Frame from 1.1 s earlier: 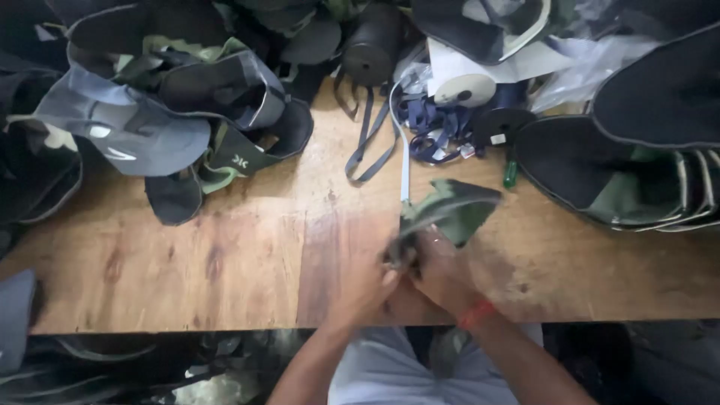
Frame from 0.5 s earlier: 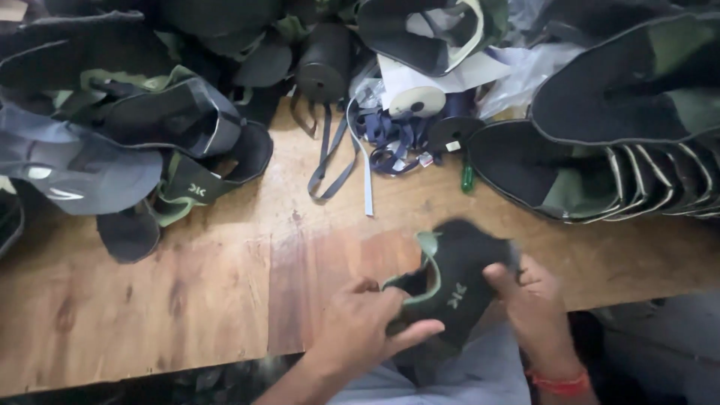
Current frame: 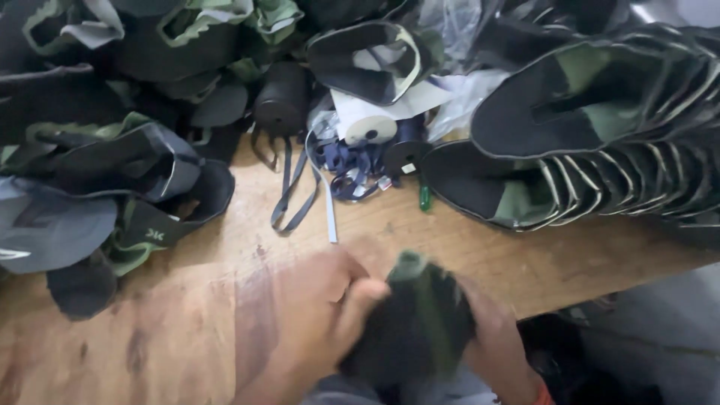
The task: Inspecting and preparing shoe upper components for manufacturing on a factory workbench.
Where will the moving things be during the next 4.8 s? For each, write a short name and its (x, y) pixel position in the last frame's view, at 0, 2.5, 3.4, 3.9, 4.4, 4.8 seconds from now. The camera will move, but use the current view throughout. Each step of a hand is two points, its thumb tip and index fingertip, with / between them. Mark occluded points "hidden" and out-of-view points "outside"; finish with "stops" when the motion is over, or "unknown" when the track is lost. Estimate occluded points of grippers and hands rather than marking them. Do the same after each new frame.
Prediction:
black and green shoe upper: (411, 324) (466, 195) stops
black and green shoe upper: hidden (274, 245) (345, 319) (325, 323) (356, 327) (357, 318)
left hand: (399, 312)/(388, 269) (271, 312)/(280, 299) (298, 357)/(323, 309) (295, 376)/(322, 332) outside/(384, 387) outside/(385, 379)
right hand: (446, 312)/(446, 270) (403, 281)/(403, 272) (409, 333)/(406, 281) (445, 376)/(433, 351) (421, 328)/(405, 329) (434, 343)/(424, 323)

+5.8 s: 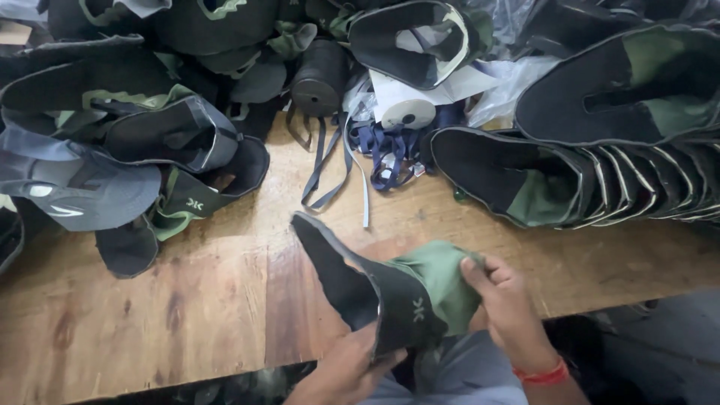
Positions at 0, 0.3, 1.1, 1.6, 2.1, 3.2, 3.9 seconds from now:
black and green shoe upper: (388, 292) (398, 314) (396, 296) (393, 286) (275, 222) (423, 236) (432, 214)
left hand: (401, 361)/(412, 326) (401, 383)/(419, 353) (408, 376)/(415, 336) (395, 327)/(406, 317) (378, 265)/(378, 234) (401, 281)/(403, 270) (426, 276)/(416, 247)
right hand: (470, 260)/(455, 256) (516, 242)/(484, 260) (496, 246)/(485, 251) (462, 294)/(454, 286) (481, 292)/(476, 278) (423, 260)/(434, 250) (420, 231)/(425, 228)

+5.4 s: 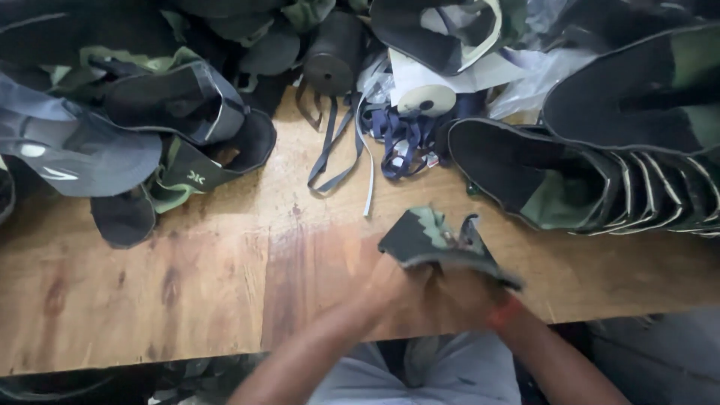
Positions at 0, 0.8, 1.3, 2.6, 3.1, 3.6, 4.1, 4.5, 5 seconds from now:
black and green shoe upper: (441, 244) (424, 233) (430, 233) (432, 242) (435, 249) (436, 250) (440, 237) (463, 247) (398, 235)
left hand: (430, 270)/(429, 261) (405, 292)/(416, 258) (422, 242)/(425, 209) (421, 257)/(427, 247) (429, 269)/(436, 259) (411, 293)/(417, 286) (422, 292)/(429, 277) (437, 273)/(437, 261) (413, 248)/(419, 234)
right hand: (434, 264)/(435, 255) (438, 272)/(437, 261) (440, 263)/(436, 246) (445, 277)/(438, 249) (445, 284)/(439, 255) (457, 293)/(452, 267) (450, 268)/(437, 248) (445, 267)/(433, 231) (437, 253)/(435, 237)

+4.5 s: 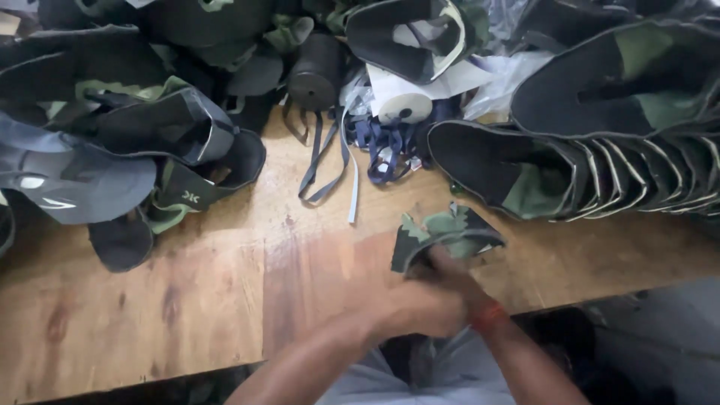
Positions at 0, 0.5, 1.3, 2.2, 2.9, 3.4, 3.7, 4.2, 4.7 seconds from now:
black and green shoe upper: (444, 239) (383, 233) (392, 236) (393, 244) (394, 252) (394, 247) (427, 219) (452, 252) (452, 248)
left hand: (422, 266)/(422, 255) (398, 244)/(404, 231) (401, 232)/(406, 214) (384, 257)/(388, 230) (394, 295)/(399, 279) (429, 306)/(430, 271) (416, 251)/(392, 220) (412, 235)/(415, 224) (411, 233)/(416, 222)
right hand: (427, 258)/(414, 225) (422, 247)/(419, 232) (428, 245)/(421, 229) (410, 294)/(412, 256) (408, 271)/(410, 268) (440, 248)/(433, 213) (434, 282)/(426, 274) (434, 275)/(428, 258) (430, 275)/(425, 240)

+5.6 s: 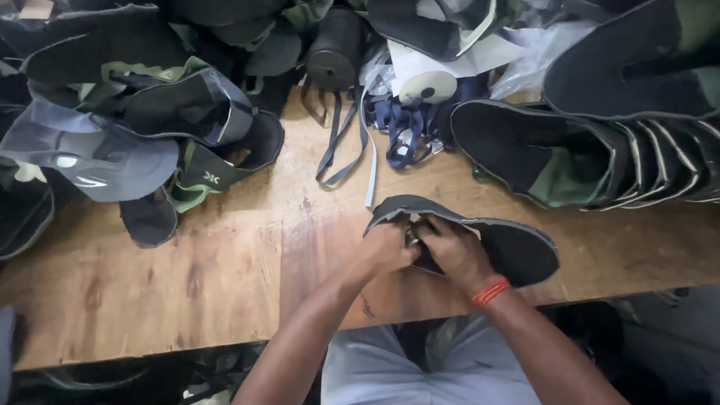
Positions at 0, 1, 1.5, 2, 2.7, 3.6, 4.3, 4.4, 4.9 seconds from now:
left hand: (411, 241)/(413, 218) (410, 234)/(412, 227) (405, 258)/(412, 244) (417, 254)/(421, 242) (413, 281)/(414, 279) (409, 244)/(410, 230) (386, 270)/(392, 261) (386, 273)/(405, 255) (394, 266)/(413, 246)
right hand: (431, 238)/(415, 223) (413, 237)/(429, 208) (436, 230)/(433, 213) (455, 231)/(451, 212) (463, 247)/(453, 229) (455, 252)/(444, 235) (434, 238)/(439, 218) (438, 240)/(437, 220) (454, 256)/(435, 232)

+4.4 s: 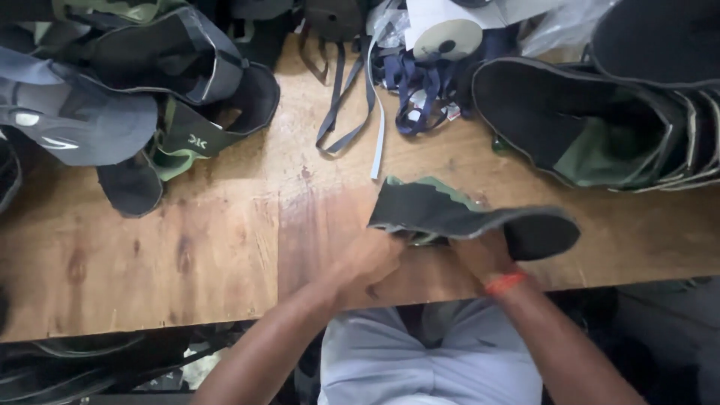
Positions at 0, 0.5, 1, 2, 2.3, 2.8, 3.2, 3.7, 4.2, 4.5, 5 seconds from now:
black and green shoe upper: (467, 219) (479, 203) (477, 214) (468, 211) (463, 226) (467, 208) (406, 208) (432, 293) (667, 56) outside outside
left hand: (394, 248)/(414, 230) (404, 243)/(425, 222) (404, 250)/(422, 229) (440, 281)/(425, 227) (423, 295)/(422, 247) (398, 231)/(403, 195) (354, 230)/(343, 190) (415, 237)/(424, 209) (360, 221)/(364, 216) (361, 224)/(363, 218) (365, 212)/(367, 209)
right hand: (452, 216)/(452, 195) (468, 234)/(449, 207) (446, 254)/(442, 206) (452, 228)/(432, 203) (431, 239)/(426, 222) (400, 264)/(397, 230) (380, 257)/(382, 230) (438, 268)/(450, 212) outside outside (710, 168)/(668, 196)

